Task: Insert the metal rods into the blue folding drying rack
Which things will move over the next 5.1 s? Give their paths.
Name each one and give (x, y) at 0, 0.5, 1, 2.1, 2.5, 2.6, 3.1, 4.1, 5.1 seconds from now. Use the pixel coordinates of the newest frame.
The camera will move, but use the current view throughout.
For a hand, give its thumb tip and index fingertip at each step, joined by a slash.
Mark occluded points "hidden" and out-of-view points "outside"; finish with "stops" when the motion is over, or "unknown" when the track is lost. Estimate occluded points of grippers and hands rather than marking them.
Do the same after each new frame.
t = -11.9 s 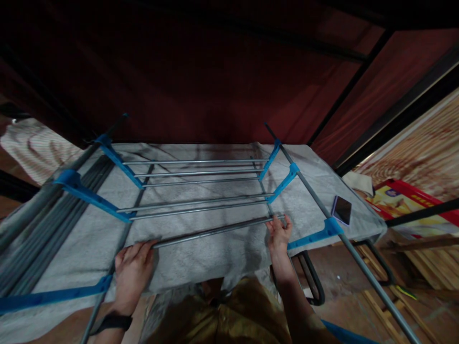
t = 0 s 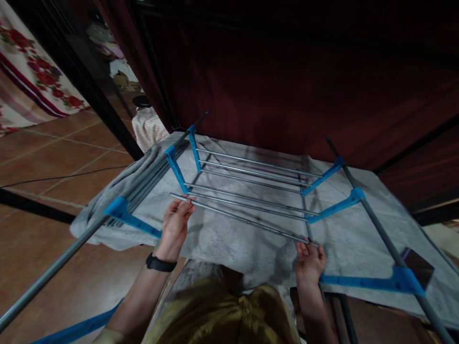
silver metal rod: (243, 219) (240, 216) (216, 197) (250, 203) (239, 214) (239, 217) (236, 222) (247, 229) (251, 230)
left hand: (193, 202)/(188, 203) (219, 203)/(215, 201) (238, 208)/(234, 203) (217, 215)/(221, 211) (213, 220)/(220, 217) (213, 221)/(221, 218) (212, 222)/(217, 220) (206, 223)/(210, 223) (203, 221)/(208, 221)
right hand: (308, 244)/(319, 247) (312, 251)/(314, 248) (282, 245)/(283, 240) (295, 229)/(295, 223) (309, 224)/(308, 219) (311, 223)/(310, 219) (309, 225)/(308, 226) (310, 243)/(323, 242) (315, 248)/(327, 245)

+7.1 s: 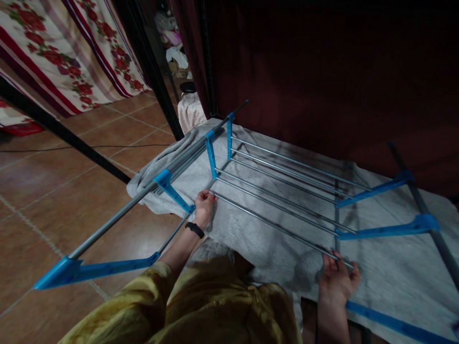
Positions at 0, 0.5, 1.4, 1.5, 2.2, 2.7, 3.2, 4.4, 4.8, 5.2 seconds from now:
right hand: (336, 260)/(352, 265) (332, 257)/(348, 262) (331, 256)/(349, 263) (330, 256)/(348, 263) (334, 258)/(352, 266) (330, 257)/(352, 267) stops

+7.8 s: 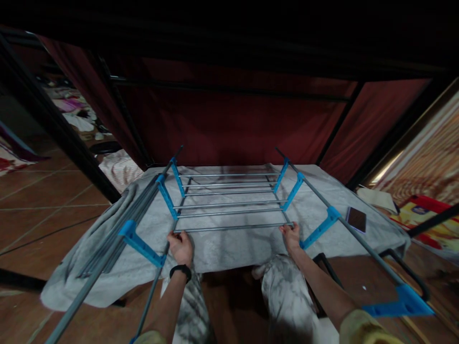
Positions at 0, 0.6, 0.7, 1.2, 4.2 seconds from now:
left hand: (184, 234)/(176, 232) (183, 235)/(176, 233) (183, 235)/(177, 233) (183, 234)/(177, 233) (182, 242)/(187, 234)

